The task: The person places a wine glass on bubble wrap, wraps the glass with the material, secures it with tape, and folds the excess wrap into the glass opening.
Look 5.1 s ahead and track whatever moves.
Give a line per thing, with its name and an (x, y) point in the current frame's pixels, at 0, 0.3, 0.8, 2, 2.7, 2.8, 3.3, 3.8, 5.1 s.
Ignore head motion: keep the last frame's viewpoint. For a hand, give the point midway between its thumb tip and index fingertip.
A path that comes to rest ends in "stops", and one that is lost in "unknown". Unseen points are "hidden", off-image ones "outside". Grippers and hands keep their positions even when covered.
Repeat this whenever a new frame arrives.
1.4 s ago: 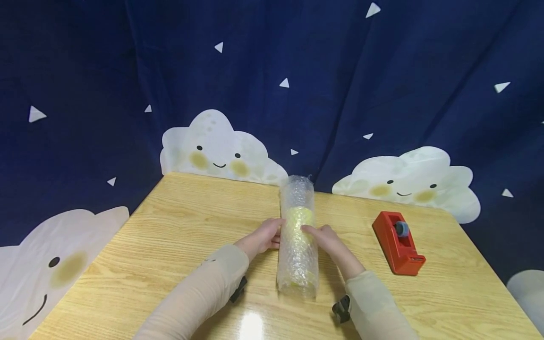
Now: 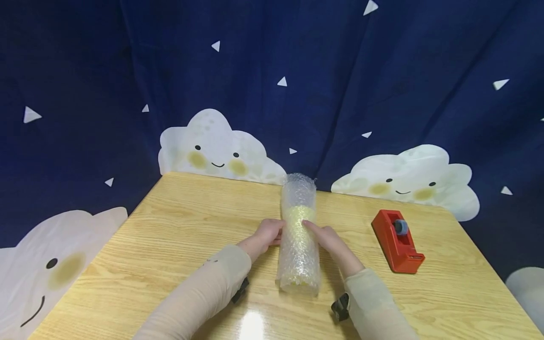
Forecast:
left hand: (288, 225) (287, 223) (289, 225) (299, 226) (293, 223) (294, 224) (301, 229) (293, 223) (295, 224)

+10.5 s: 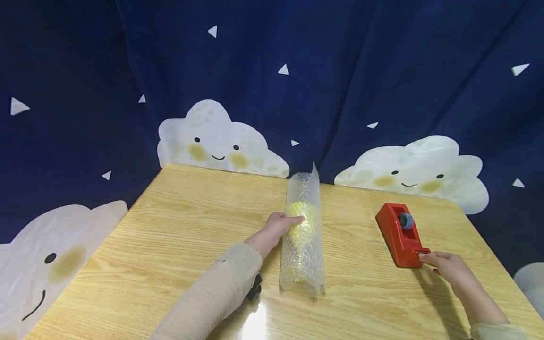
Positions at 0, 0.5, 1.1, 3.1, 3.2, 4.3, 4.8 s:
piece of clear tape: hidden hidden hidden (420, 251) (420, 252) hidden (397, 266)

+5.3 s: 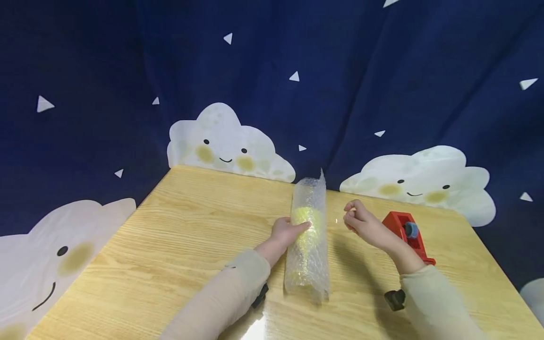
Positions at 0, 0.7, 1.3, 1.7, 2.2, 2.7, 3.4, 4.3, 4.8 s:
piece of clear tape: (340, 219) (310, 214) (308, 216) (308, 218) (313, 218) (313, 219) (315, 221) hidden hidden
right hand: (347, 214) (315, 210) (312, 213) (315, 215) (321, 217) (320, 216) (324, 220) (320, 226) (322, 227)

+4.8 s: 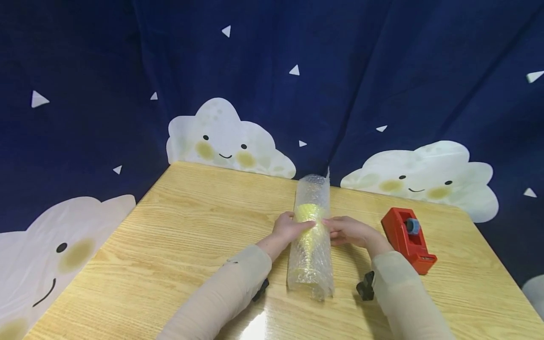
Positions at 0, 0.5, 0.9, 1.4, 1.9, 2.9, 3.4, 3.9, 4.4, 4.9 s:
bubble-wrapped yellow glass: (311, 237) (310, 236) (310, 224) (313, 219) (316, 213) (318, 206) (318, 206) stops
left hand: (306, 218) (305, 221) (303, 209) (307, 203) (309, 202) (308, 207) (304, 192) (308, 193) stops
right hand: (323, 224) (322, 224) (327, 209) (329, 204) (332, 202) (328, 206) (329, 206) (329, 208) (338, 197) (338, 200)

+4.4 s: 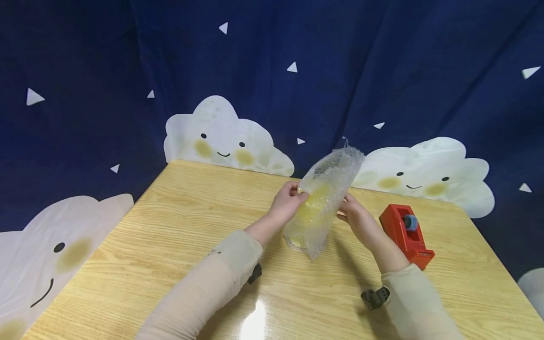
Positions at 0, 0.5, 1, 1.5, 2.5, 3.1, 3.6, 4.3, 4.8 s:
bubble-wrapped yellow glass: (317, 207) (317, 208) (315, 211) (314, 211) (313, 214) stops

